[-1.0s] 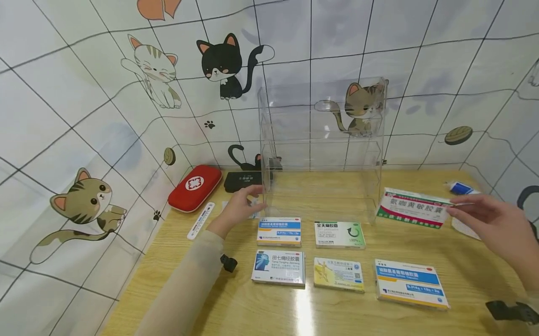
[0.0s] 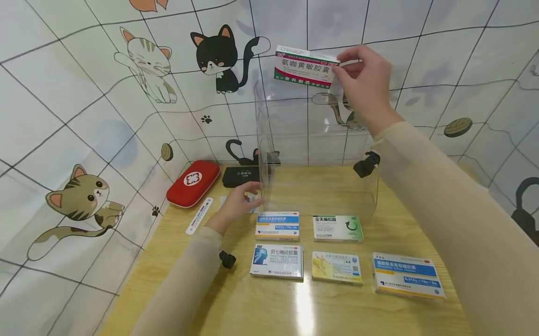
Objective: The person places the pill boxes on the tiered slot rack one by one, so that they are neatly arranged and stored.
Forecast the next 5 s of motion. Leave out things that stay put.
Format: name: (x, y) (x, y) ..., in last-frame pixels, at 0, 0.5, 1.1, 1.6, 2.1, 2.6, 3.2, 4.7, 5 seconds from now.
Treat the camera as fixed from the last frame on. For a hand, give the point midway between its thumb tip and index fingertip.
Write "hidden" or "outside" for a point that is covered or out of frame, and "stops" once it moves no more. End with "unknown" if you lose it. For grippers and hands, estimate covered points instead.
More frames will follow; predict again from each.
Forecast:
white, red and green medicine box: (307, 68) (294, 83) (289, 87) stops
blue, white and orange medicine box: (408, 275) (408, 275) (408, 275) (408, 275) (408, 275) (408, 275) (408, 265) (351, 63) (349, 81)
right hand: (339, 63) (322, 73) (326, 89) (368, 176) (415, 244) (429, 269) (436, 255) (381, 49) (376, 65)

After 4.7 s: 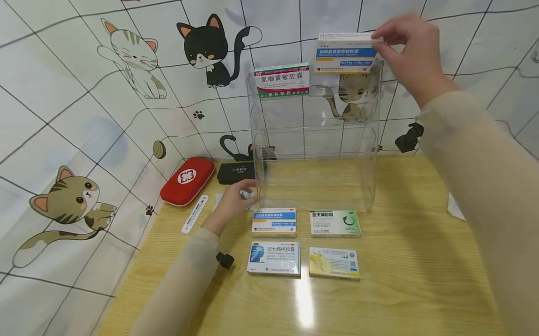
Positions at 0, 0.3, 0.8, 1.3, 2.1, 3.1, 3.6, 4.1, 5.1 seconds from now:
blue, white and orange medicine box: (347, 53) (345, 73) stops
white and green medicine box: (335, 223) (335, 223) (335, 223) (335, 223) (337, 223) (322, 168) (296, 99) (284, 112) (285, 113)
right hand: (378, 38) (373, 55) (373, 117) (361, 206) (359, 222) (353, 166) (323, 95) (310, 104) (350, 238)

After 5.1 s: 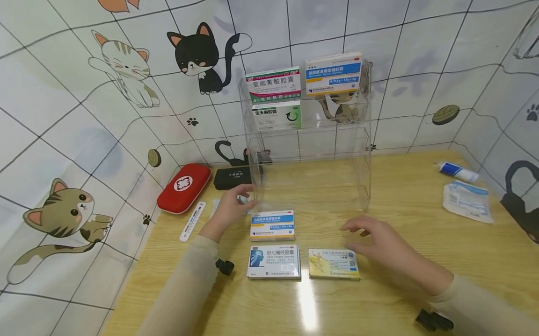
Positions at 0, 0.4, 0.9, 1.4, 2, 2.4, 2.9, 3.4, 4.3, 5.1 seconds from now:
yellow and white medicine box: (334, 264) (334, 263) (335, 264) (333, 264) (335, 253) (339, 155) (336, 93) (331, 110) stops
right hand: (347, 237) (351, 259) (356, 256) (351, 259) (358, 243) (368, 153) (362, 84) (353, 104) (304, 212) (296, 260)

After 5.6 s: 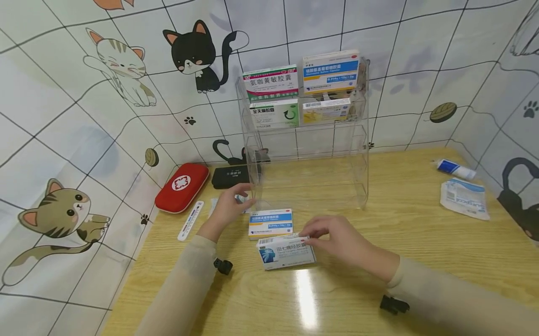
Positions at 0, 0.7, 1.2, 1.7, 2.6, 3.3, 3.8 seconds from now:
white medicine box with blue head picture: (286, 252) (286, 142) (277, 145) stops
blue, white and orange medicine box: (270, 223) (270, 223) (270, 223) (270, 223) (269, 228) (286, 227) (326, 144)
right hand: (306, 240) (313, 135) (298, 134) (298, 175) (290, 227) (305, 221) (354, 139)

